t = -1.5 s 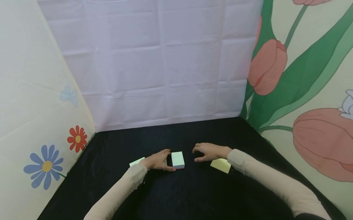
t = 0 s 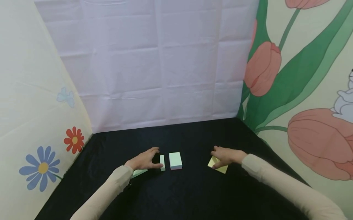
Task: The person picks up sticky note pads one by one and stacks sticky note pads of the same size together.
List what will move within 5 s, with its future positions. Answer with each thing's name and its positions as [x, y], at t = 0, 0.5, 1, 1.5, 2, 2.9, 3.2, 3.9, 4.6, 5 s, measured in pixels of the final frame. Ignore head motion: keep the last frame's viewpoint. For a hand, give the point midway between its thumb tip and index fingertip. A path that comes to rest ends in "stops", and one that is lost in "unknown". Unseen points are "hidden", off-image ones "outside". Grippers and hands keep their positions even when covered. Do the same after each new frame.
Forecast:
left hand: [168, 158] [163, 158] [159, 159] [155, 160] [152, 163] [151, 166] stops

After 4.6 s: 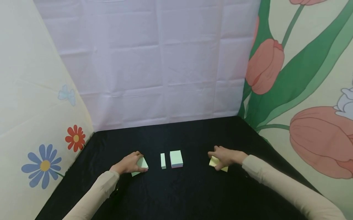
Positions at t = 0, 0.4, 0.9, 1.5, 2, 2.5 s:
yellow square sticky note pad: [219, 163] [219, 163] [217, 162] [215, 161] [212, 161] [208, 160]
right hand: [220, 165] [220, 165] [219, 163] [216, 164] [213, 164] [210, 164]

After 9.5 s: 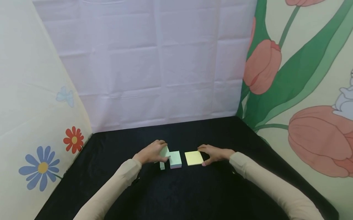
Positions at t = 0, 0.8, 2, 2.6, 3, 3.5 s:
green square sticky note pad: [162, 153] [180, 154] [195, 158] stops
left hand: [175, 152] [194, 153] [209, 160] stops

